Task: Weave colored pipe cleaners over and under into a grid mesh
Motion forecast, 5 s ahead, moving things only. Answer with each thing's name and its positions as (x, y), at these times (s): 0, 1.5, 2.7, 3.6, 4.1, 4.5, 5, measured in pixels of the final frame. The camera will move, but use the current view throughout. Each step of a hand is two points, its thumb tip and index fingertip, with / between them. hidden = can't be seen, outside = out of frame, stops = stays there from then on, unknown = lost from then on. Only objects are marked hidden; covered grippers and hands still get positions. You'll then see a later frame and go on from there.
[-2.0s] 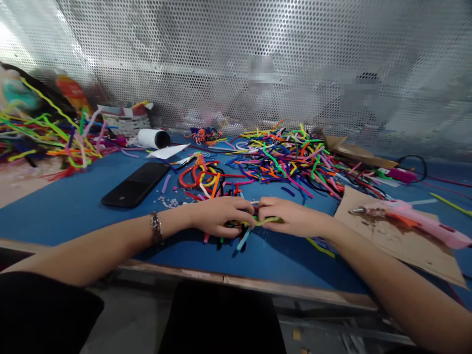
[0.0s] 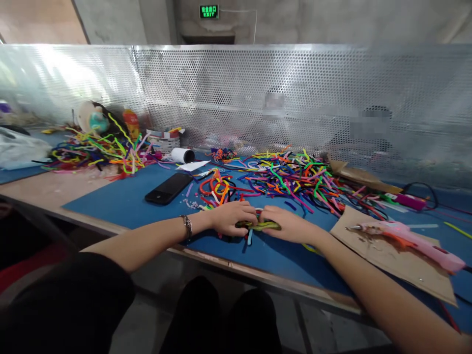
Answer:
woven pipe cleaner mesh: (247, 223) (248, 169) (248, 173) (244, 205) (244, 204) (245, 206) (245, 208)
left hand: (246, 231)/(251, 231) (240, 188)/(233, 170) (240, 182)/(237, 181) (243, 216)/(248, 210) (245, 214)/(250, 213) (243, 214)/(249, 213) (238, 219)/(249, 213)
right hand: (262, 229)/(261, 228) (276, 192)/(275, 196) (277, 189)/(268, 194) (257, 214)/(253, 218) (260, 214)/(250, 215) (256, 216)/(253, 217) (256, 217)/(257, 220)

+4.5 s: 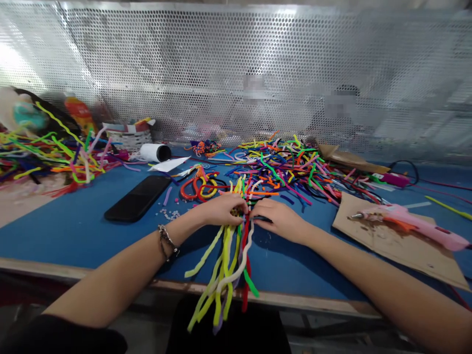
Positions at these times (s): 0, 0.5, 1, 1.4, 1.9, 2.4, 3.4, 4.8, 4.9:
left hand: (238, 220)/(244, 217) (233, 227)/(245, 217) (230, 233)/(247, 216) (232, 229)/(240, 220) (235, 227)/(241, 225) (232, 224)/(243, 228) (238, 226)/(240, 201) (234, 232)/(243, 206) (236, 233)/(243, 206)
right hand: (253, 221)/(250, 222) (253, 222)/(255, 225) (253, 221)/(252, 225) (253, 220)/(253, 223) (247, 228)/(237, 229) (250, 228)/(241, 230) (260, 217)/(256, 217) (253, 219)/(250, 218) (250, 226)/(245, 220)

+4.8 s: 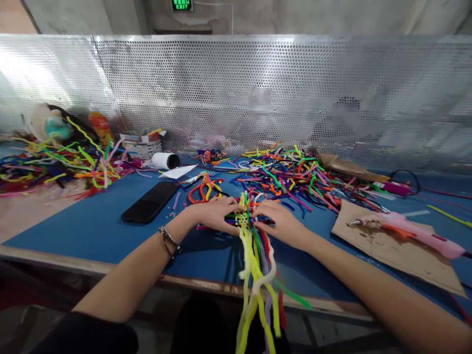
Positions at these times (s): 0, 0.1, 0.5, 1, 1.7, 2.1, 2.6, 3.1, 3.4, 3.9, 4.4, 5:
left hand: (238, 234)/(246, 211) (239, 235)/(247, 210) (237, 235)/(247, 215) (242, 237)/(247, 219) (243, 237)/(245, 217) (241, 240)/(247, 215) (242, 238)/(245, 218) (243, 234)/(247, 216) (248, 228)/(247, 212) (250, 235)/(250, 212) (252, 239)/(249, 212) (250, 241)/(249, 213)
right hand: (256, 222)/(253, 222) (253, 229)/(248, 224) (256, 234)/(244, 221) (256, 232)/(247, 225) (250, 234)/(248, 225) (249, 234)/(248, 226) (247, 235)/(247, 224) (249, 230)/(245, 223) (254, 233)/(242, 218) (247, 236)/(240, 217) (250, 244)/(243, 217) (255, 247)/(246, 217)

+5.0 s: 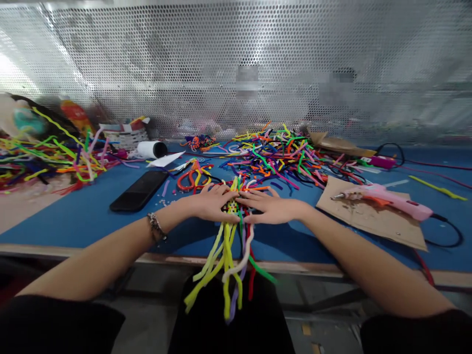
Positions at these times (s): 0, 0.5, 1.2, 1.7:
woven pipe cleaner mesh: (234, 206) (233, 200) (235, 194) (245, 176)
left hand: (237, 220)/(237, 195) (223, 229)/(236, 226) (216, 199)/(229, 198) (236, 154)/(238, 147)
right hand: (241, 224)/(233, 199) (244, 227)/(235, 201) (250, 206)/(238, 204) (262, 170)/(274, 187)

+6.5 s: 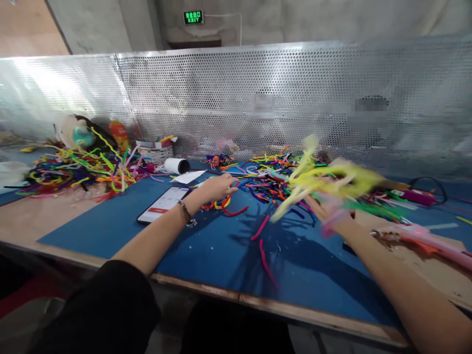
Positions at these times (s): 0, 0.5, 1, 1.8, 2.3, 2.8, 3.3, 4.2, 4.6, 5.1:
woven pipe cleaner mesh: (317, 182) (266, 185) (227, 157) (219, 157) (210, 153) (216, 157) (229, 158) (263, 250) (261, 248) (261, 244)
short magenta pipe cleaner: (260, 228) (260, 228) (260, 228) (251, 231) (262, 209) hidden hidden hidden hidden hidden
longer magenta pipe cleaner: (265, 263) (265, 263) (265, 263) (265, 240) (285, 212) hidden hidden hidden hidden hidden
left hand: (236, 190)/(238, 185) (265, 204)/(269, 205) (226, 170)/(229, 173) (219, 168)/(223, 170) (214, 165)/(218, 169) (222, 168)/(222, 171) (234, 174)/(231, 180) (226, 205)/(232, 201) (230, 199)/(230, 198) (260, 266)/(256, 234)
right hand: (300, 193)/(295, 199) (283, 201)/(264, 197) (268, 245)/(261, 234) (265, 227)/(263, 233) (281, 211)/(277, 216) unknown

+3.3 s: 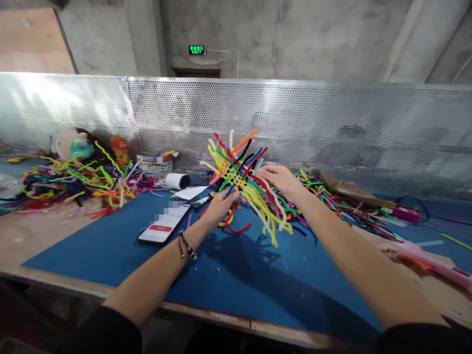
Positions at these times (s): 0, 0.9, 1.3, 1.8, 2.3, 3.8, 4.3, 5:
woven pipe cleaner mesh: (236, 176) (271, 270) (269, 267) (268, 262) stops
left hand: (241, 192)/(238, 197) (230, 221)/(236, 218) (234, 216)/(233, 215) (269, 287)/(262, 252) (260, 274)/(257, 254) (270, 278)/(271, 254) stops
right hand: (254, 172)/(254, 178) (275, 244)/(281, 249) (292, 277)/(266, 243) (274, 276)/(267, 251) (277, 275)/(270, 259) (292, 273)/(276, 256) (290, 275)/(280, 259) (294, 273)/(277, 252)

